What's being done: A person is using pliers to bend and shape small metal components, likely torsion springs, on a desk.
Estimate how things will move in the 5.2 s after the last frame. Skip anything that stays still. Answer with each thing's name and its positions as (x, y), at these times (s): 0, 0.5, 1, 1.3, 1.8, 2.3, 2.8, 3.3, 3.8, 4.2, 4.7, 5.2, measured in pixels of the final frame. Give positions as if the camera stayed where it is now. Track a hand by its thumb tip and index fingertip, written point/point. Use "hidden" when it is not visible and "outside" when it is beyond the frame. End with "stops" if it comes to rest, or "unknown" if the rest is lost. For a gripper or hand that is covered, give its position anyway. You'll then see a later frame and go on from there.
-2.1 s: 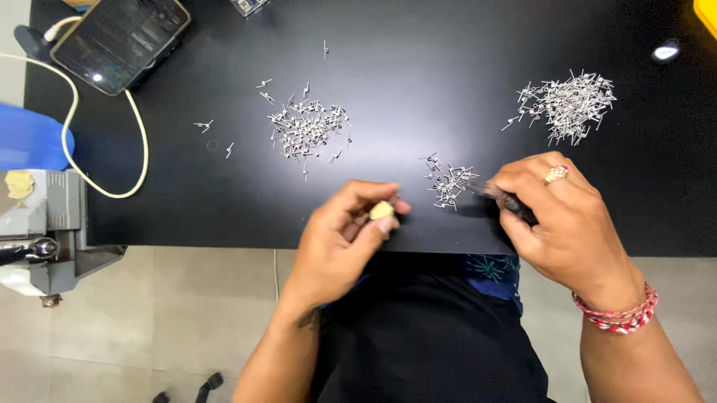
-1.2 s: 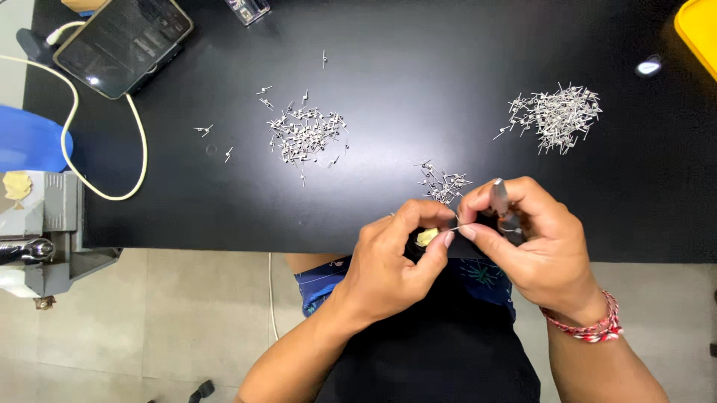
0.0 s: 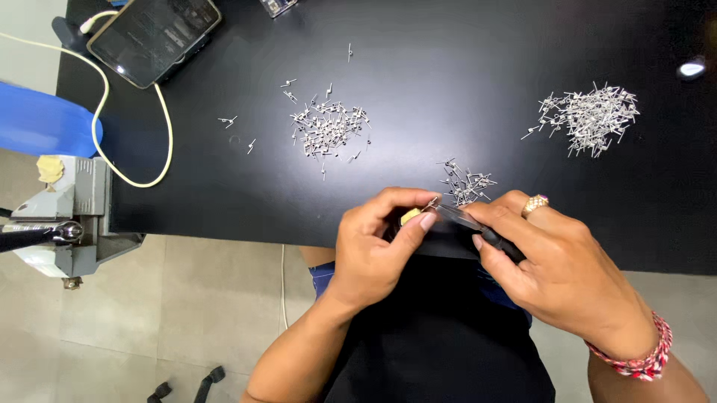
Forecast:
black-handled pliers: (479, 228) (475, 242) (482, 244) (494, 237) (477, 242) (484, 245) (469, 239) (461, 263) (519, 239) (506, 205) (523, 205) (542, 193)
black-handled tool with yellow tip: (410, 217) (403, 234) (413, 255) (408, 245) (400, 242) (394, 245) (398, 251) (392, 266) (384, 249) (309, 209) (405, 220) (428, 224)
small metal torsion spring: (432, 204) (431, 223) (436, 227) (429, 219) (430, 231) (413, 218) (421, 225) (414, 257) (399, 235) hidden hidden hidden
left hand: (429, 216)/(432, 199) (422, 217)/(423, 221) (431, 239)/(421, 237) (425, 226)/(431, 203) (425, 237)/(424, 232) (403, 222)/(399, 194) (410, 228)/(414, 224) (407, 245)/(421, 235) (392, 237)/(399, 228) (335, 191)/(329, 142) (413, 231)/(425, 207) (445, 222)/(455, 210)
right hand: (480, 242)/(465, 211) (478, 255)/(460, 227) (488, 249)/(463, 230) (495, 244)/(475, 220) (486, 245)/(463, 222) (487, 255)/(468, 223) (479, 243)/(453, 220) (468, 264)/(448, 242) (516, 241)/(500, 227) (517, 204)/(494, 198) (525, 201)/(515, 195) (519, 194)/(520, 181)

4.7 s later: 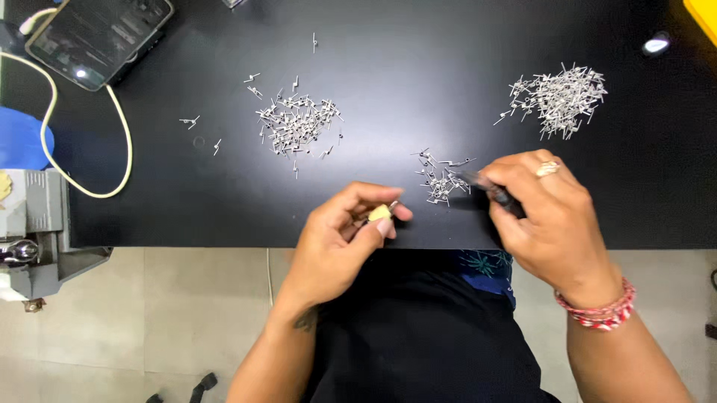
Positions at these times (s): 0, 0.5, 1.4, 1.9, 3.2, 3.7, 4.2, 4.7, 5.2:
black-handled pliers: (495, 191) (513, 178) (505, 203) (456, 212) (456, 222) (455, 226) (457, 229) (468, 228) (448, 251)
black-handled tool with yellow tip: (379, 214) (402, 217) (397, 210) (383, 228) (377, 221) (378, 223) (388, 244) (372, 235) (330, 224)
small metal torsion spring: hidden (474, 178) (433, 193) (405, 194) (400, 204) (401, 206) (406, 216) (397, 213) (400, 248)
left hand: (388, 224)/(398, 199) (418, 213)/(428, 200) (419, 197)/(427, 187) (393, 200)/(404, 194) (398, 222)/(394, 204) (406, 222)/(392, 204) (399, 225)/(397, 218) (394, 221)/(388, 183) (393, 246)/(392, 243)
right hand: (497, 187)/(487, 182) (491, 180)/(492, 167) (474, 210)/(477, 188) (454, 216)/(436, 198) (463, 226)/(442, 208) (463, 230)/(443, 212) (468, 235)/(445, 217) (478, 227)/(452, 210) (461, 249)/(432, 231)

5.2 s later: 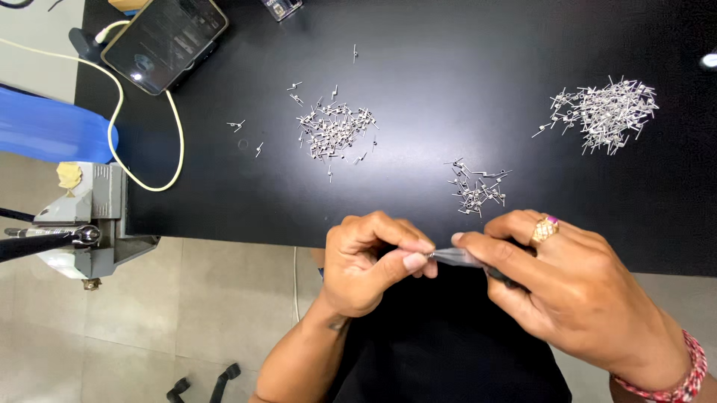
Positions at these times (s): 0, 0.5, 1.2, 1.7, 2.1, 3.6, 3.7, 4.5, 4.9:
black-handled pliers: (479, 262) (564, 192) (554, 170) (561, 197) (541, 207) (502, 230) (500, 228) (495, 239) (497, 249)
black-handled tool with yellow tip: (363, 227) (318, 212) (397, 202) (458, 224) (448, 228) (423, 216) (417, 217) (401, 223) (421, 265)
small metal torsion spring: hidden hidden hidden (495, 214) (481, 218) (445, 205) (444, 201) (440, 212) (446, 231)
left hand: (424, 253)/(423, 250) (353, 199)/(334, 182) (405, 212)/(411, 183) (482, 223)/(484, 210) (474, 227)/(466, 203) (443, 222)/(456, 197) (441, 213)/(446, 196) (434, 222)/(427, 209) (439, 245)/(423, 238)
right hand: (492, 261)/(463, 241) (562, 199)/(556, 178) (532, 171)/(532, 159) (508, 215)/(529, 199) (491, 217)/(513, 206) (498, 240)/(480, 212) (498, 240)/(481, 211) (495, 252)/(476, 218) (503, 254)/(476, 233)

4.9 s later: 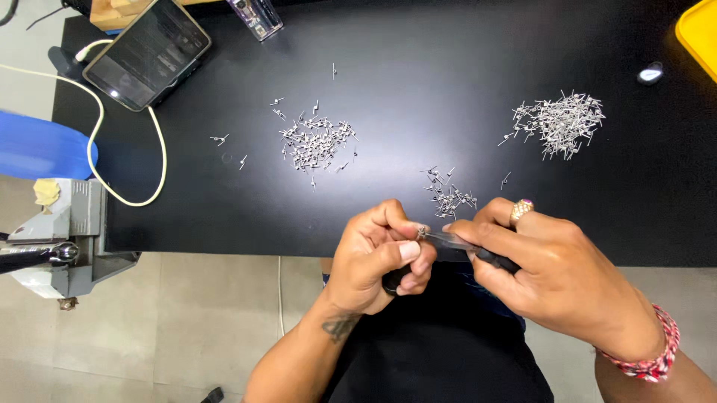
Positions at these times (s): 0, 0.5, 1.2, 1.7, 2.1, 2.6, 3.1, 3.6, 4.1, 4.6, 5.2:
black-handled pliers: (470, 247) (485, 238) (468, 272) (559, 198) (501, 189) (516, 214) (510, 220) (469, 224) (465, 238) (474, 245) (477, 236)
black-handled tool with yellow tip: (401, 266) (392, 242) (330, 214) (287, 194) (368, 208) (429, 238) (412, 238) (401, 236) (392, 239) (399, 265) (394, 242)
small metal torsion spring: (423, 233) (412, 224) (419, 269) hidden hidden hidden hidden hidden hidden hidden hidden
small metal torsion spring: (505, 180) (505, 180) (505, 180) (505, 180) (488, 201) (464, 228) (436, 215) (421, 209) (416, 219) (427, 229) (420, 226)
left hand: (418, 247)/(402, 241) (413, 234)/(407, 196) (413, 267)/(409, 264) (305, 176)/(303, 164) (376, 213)/(379, 192) (455, 234)/(456, 232) (429, 218)/(432, 215) (413, 212)/(417, 210) (408, 213)/(408, 221) (418, 245)/(406, 237) (414, 234)/(414, 227)
right hand: (476, 252)/(450, 233) (490, 244)/(462, 220) (477, 263)/(451, 245) (548, 202)/(545, 180) (520, 188)/(496, 182) (474, 232)/(489, 217) (481, 233)/(479, 216) (471, 230)/(453, 214) (466, 243)/(450, 229) (475, 248)/(455, 235) (487, 241)/(461, 220)

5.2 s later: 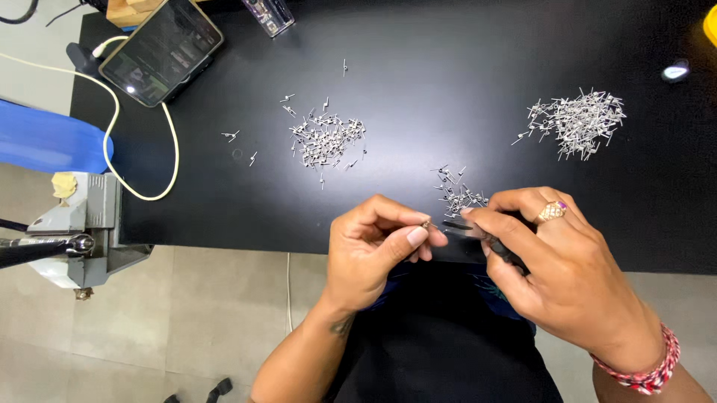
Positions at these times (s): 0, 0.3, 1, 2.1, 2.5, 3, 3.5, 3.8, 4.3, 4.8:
black-handled pliers: (486, 236) (474, 253) (485, 258) (464, 273) (494, 252) (499, 208) (527, 210) (508, 221) (475, 232) (475, 234)
black-handled tool with yellow tip: (401, 240) (399, 256) (385, 265) (394, 277) (385, 263) (306, 213) (432, 241) (433, 242) (401, 243) (401, 224)
small metal torsion spring: (427, 224) (429, 242) (402, 251) (416, 266) (402, 242) hidden hidden hidden hidden hidden
small metal torsion spring: hidden hidden hidden hidden hidden hidden (466, 231) (460, 226) (423, 212) (425, 209)
left hand: (421, 232)/(421, 226) (421, 245)/(420, 243) (393, 248)/(399, 241) (410, 255)/(427, 238) (393, 246)/(399, 239) (331, 195)/(325, 150) (451, 237)/(456, 231) (454, 242)/(446, 226) (414, 219)/(417, 214) (424, 220)/(427, 201)
right hand: (496, 241)/(470, 219) (485, 254)/(461, 238) (491, 256)/(468, 235) (477, 276)/(452, 257) (493, 261)/(476, 239) (508, 210)/(491, 203) (485, 231)/(501, 215) (467, 234)/(480, 215) (477, 241)/(459, 218) (479, 244)/(462, 223)

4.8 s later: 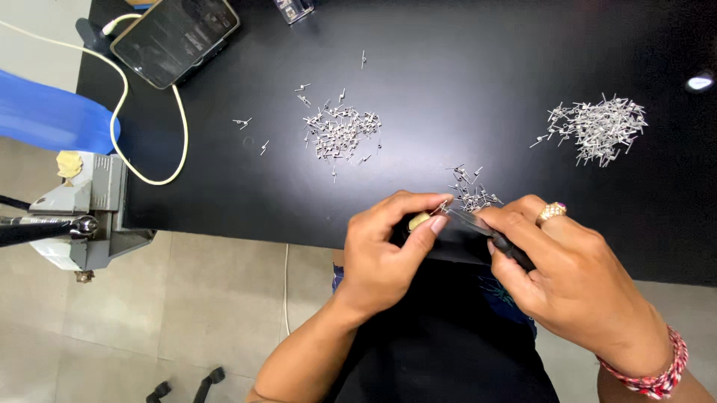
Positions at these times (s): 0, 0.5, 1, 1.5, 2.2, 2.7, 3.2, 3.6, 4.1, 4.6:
black-handled pliers: (493, 235) (484, 254) (491, 256) (530, 197) (533, 189) (527, 203) (486, 221) (479, 230) (487, 236) (496, 239)
black-handled tool with yellow tip: (419, 222) (411, 245) (415, 266) (352, 217) (433, 226) (418, 224) (413, 231) (406, 226) (415, 231) (416, 246)
small metal torsion spring: (444, 207) (437, 231) (440, 237) (371, 163) hidden hidden hidden hidden hidden hidden
small metal torsion spring: hidden hidden hidden hidden (480, 202) (453, 206) (438, 201) (435, 207) (437, 214) (437, 218)
left hand: (443, 219)/(447, 200) (426, 221)/(432, 229) (435, 246)/(421, 245) (363, 191)/(367, 169) (451, 223)/(463, 206) (444, 211)/(451, 205) (427, 207)/(431, 205) (424, 200)/(427, 213) (433, 228)/(425, 224) (430, 222)/(435, 219)
right hand: (496, 246)/(480, 223) (491, 266)/(468, 238) (497, 260)/(471, 241) (536, 206)/(521, 193) (491, 201)/(502, 184) (494, 219)/(498, 201) (491, 229)/(469, 212) (483, 237)/(465, 218) (488, 246)/(470, 222) (502, 245)/(479, 221)

